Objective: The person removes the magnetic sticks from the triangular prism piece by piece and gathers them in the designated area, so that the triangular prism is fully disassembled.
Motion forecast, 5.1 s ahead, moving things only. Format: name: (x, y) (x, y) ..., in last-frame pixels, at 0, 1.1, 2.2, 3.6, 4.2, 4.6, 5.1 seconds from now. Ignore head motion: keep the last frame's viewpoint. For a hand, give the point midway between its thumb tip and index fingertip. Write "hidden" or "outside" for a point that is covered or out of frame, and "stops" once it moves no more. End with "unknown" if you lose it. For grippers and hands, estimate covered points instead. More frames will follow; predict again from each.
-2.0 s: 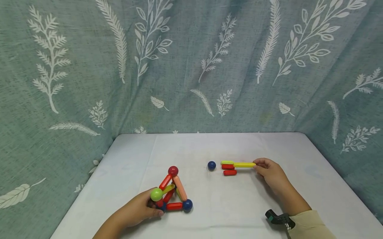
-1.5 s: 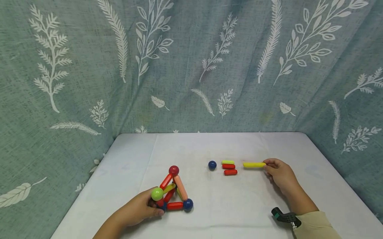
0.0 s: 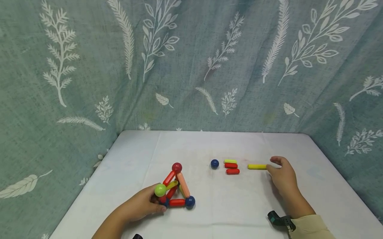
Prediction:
long peach magnetic stick: (183, 185) (183, 185) (183, 184) (185, 185) (192, 183) (204, 181) (221, 176)
right hand: (261, 161) (200, 184) (177, 189) (182, 190) (188, 187) (201, 184) (218, 179)

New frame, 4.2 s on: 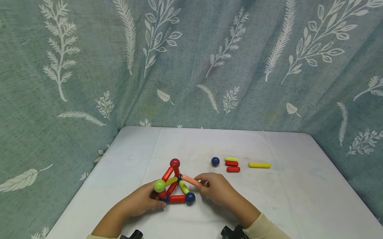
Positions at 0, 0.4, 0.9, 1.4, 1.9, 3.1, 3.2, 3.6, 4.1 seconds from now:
long peach magnetic stick: (192, 181) (204, 179) (222, 175) (238, 172) (253, 171) (262, 171) stops
right hand: (189, 185) (202, 182) (219, 177) (236, 175) (250, 173) (262, 171) (262, 171) (263, 170) (246, 169)

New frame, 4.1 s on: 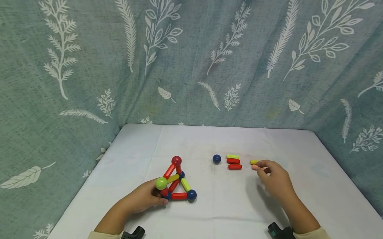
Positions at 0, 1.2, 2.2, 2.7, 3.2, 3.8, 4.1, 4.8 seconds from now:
dark blue magnetic ball: (191, 195) (192, 194) (195, 184) (196, 185) (198, 186) (199, 189) (200, 187) (202, 187)
short red magnetic stick: (179, 196) (179, 196) (184, 191) (185, 191) stops
left hand: (163, 194) (161, 195) (151, 183) (147, 191) stops
right hand: (247, 166) (183, 195) (186, 183) (186, 186) (186, 188) stops

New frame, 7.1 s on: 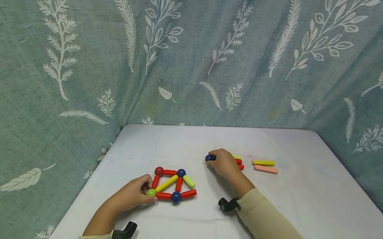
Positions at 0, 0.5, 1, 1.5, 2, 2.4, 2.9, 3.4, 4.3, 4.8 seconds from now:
short red magnetic stick: (189, 194) (189, 194) (189, 194) (189, 194) (188, 194) (188, 194) (186, 194) (188, 198) (191, 197) (205, 191)
right hand: (200, 158) (201, 155) (189, 167) (184, 189) (184, 195) (182, 195) (180, 195) (182, 199) (185, 197) (199, 191)

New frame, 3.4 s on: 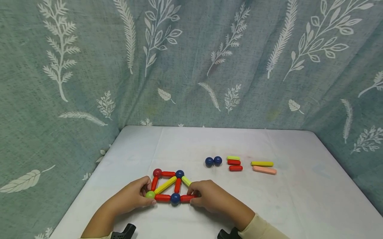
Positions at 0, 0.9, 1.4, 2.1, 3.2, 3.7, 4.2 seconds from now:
short red magnetic stick: (188, 199) (191, 198) (205, 192) (228, 180) (238, 175) stops
right hand: (182, 200) (184, 198) (198, 191) (221, 181) (232, 175) (230, 174) (211, 182)

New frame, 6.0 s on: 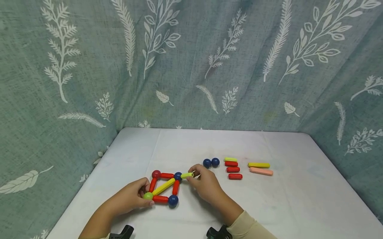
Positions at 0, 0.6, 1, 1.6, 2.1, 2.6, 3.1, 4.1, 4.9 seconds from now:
short lime green magnetic stick: (187, 175) (187, 179) (188, 180) (190, 181) (196, 181) (210, 178) (226, 178) (236, 182) (236, 182)
right hand: (180, 176) (179, 181) (180, 182) (183, 182) (190, 180) (204, 178) (220, 178) (230, 182) (231, 183)

